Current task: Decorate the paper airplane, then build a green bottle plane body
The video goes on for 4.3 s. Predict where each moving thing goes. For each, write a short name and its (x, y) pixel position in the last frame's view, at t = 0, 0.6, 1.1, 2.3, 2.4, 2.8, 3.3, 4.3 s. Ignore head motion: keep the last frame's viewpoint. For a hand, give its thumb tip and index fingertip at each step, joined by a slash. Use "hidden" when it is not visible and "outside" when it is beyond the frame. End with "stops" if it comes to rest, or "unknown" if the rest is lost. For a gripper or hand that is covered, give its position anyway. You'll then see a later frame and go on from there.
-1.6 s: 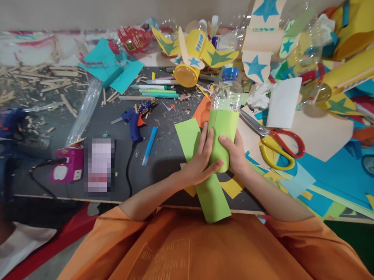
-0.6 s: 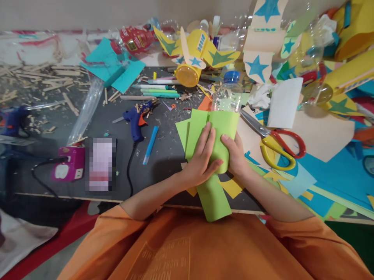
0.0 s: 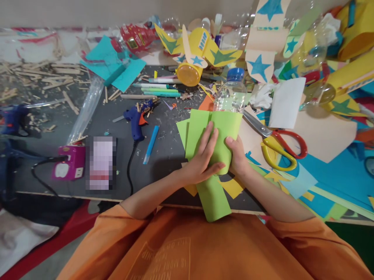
left hand: (225, 169)/(218, 130) (228, 170)/(217, 124) (220, 160)/(216, 123) (210, 151)/(213, 126) (208, 148)/(208, 122) (202, 135)/(209, 124) (213, 147)/(213, 122) (208, 141)/(206, 121)

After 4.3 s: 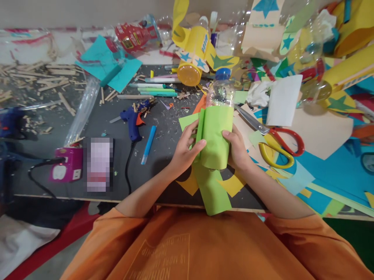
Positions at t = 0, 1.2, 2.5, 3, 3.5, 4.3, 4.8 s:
plastic bottle wrapped in green paper: (218, 124) (225, 119) (226, 117) (225, 118) (220, 121) (218, 125) (227, 116)
blue hot glue gun with orange trigger: (132, 118) (133, 104) (173, 131) (172, 126) (167, 121) (156, 113) (169, 131)
left hand: (205, 140)/(203, 120) (144, 122)/(133, 115) (167, 141)/(167, 130) (165, 137)/(167, 125) (162, 133)/(162, 123) (157, 126)/(152, 113) (165, 141)/(165, 134)
right hand: (221, 130)/(218, 124) (228, 122)/(225, 118) (232, 119)/(226, 119) (229, 120)/(224, 118) (223, 126)/(219, 121) (222, 128)/(218, 121) (231, 118)/(226, 115)

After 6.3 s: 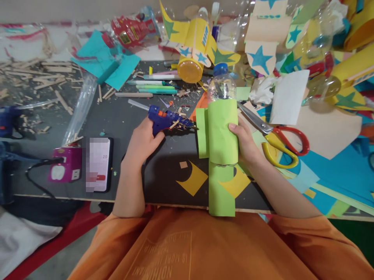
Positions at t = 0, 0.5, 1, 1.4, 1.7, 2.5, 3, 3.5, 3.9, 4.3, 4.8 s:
plastic bottle wrapped in green paper: (223, 119) (220, 121) (221, 122) (221, 121) (222, 120) (228, 114) (228, 114) (228, 113) (230, 112) (234, 111) (236, 109)
blue hot glue gun with orange trigger: (163, 119) (157, 114) (151, 110) (138, 109) (132, 110) (134, 113) stops
left hand: (159, 132)/(160, 123) (156, 128)/(156, 115) (154, 125)/(149, 113) (151, 123)/(144, 120) (149, 121)/(136, 117) (201, 133)/(205, 131) (203, 137)/(206, 131) (201, 137)/(206, 135) (200, 135)/(201, 137) (196, 132)/(201, 141) (198, 136)/(204, 147)
right hand: (226, 124)/(222, 118) (225, 126)/(221, 119) (224, 127)/(220, 117) (226, 125)/(220, 118) (227, 124)/(221, 118) (234, 120)/(222, 115) (232, 119)/(224, 116) (233, 118)/(226, 115) (234, 118)/(226, 116) (240, 116)/(230, 113) (241, 115)/(231, 113)

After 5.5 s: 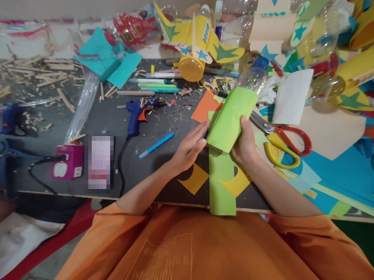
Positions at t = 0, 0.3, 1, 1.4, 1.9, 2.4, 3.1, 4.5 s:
plastic bottle wrapped in green paper: (237, 109) (236, 110) (232, 113) (227, 116) (223, 118) (219, 122) (217, 123) (227, 119)
left hand: (204, 142)/(213, 123) (209, 153)/(216, 126) (205, 151)/(216, 132) (208, 152)/(216, 122) (204, 148)/(214, 123) (198, 145)/(209, 119) (196, 145)/(207, 120) (210, 154)/(220, 128)
right hand: (242, 115)/(233, 111) (241, 116)/(233, 114) (235, 120)/(230, 119) (232, 123)/(224, 117) (228, 125)/(222, 119) (225, 129)/(217, 119) (224, 130)/(215, 120) (236, 120)/(218, 123)

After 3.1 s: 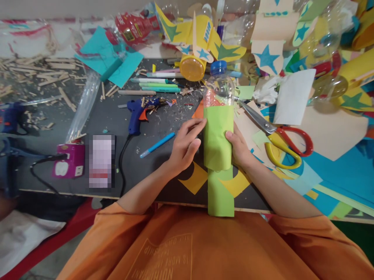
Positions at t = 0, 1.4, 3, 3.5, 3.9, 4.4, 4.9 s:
plastic bottle wrapped in green paper: (219, 123) (228, 119) (257, 104) (264, 102) (248, 107) (212, 89) (206, 90)
long green paper strip: (220, 177) (220, 177) (220, 177) (220, 177) (220, 177) (220, 177) (215, 160)
left hand: (197, 145)/(208, 120) (211, 153)/(221, 128) (217, 168)/(227, 129) (215, 164)/(227, 134) (219, 163)/(218, 129) (192, 129)/(179, 107) (183, 123)/(171, 98)
right hand: (225, 130)/(216, 120) (237, 120)/(219, 123) (258, 115)/(245, 106) (273, 110)/(251, 109) unknown

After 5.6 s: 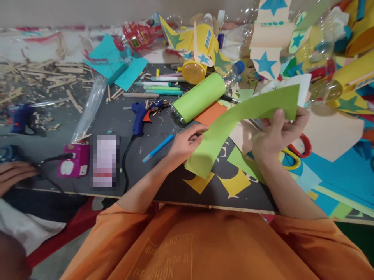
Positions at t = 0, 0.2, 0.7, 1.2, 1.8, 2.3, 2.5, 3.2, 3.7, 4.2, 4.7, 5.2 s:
long green paper strip: (236, 115) (214, 131) (211, 141) (220, 127) (216, 131) (216, 131) (217, 132) (217, 131) (218, 131) (217, 131) (202, 126) (197, 122)
left hand: (203, 137)/(209, 127) (198, 130)/(203, 129) (203, 138)/(209, 131) (205, 135)/(201, 123) (200, 128)/(192, 133) (194, 123)/(189, 125) (195, 124)/(189, 123) (192, 120)/(190, 124) (192, 120)/(191, 123) (192, 119)/(190, 122) (175, 109)/(174, 119) (168, 106)/(167, 114)
right hand: (275, 112)/(278, 116) (220, 150)/(221, 152) (219, 141)/(224, 121) (233, 124)/(234, 120) (224, 129)/(227, 122) (224, 131)/(229, 129) (226, 130)/(230, 127) (226, 130)/(230, 128) (227, 129)/(231, 126) (226, 130)/(230, 127) (227, 128)/(231, 119) (224, 132)/(220, 129)

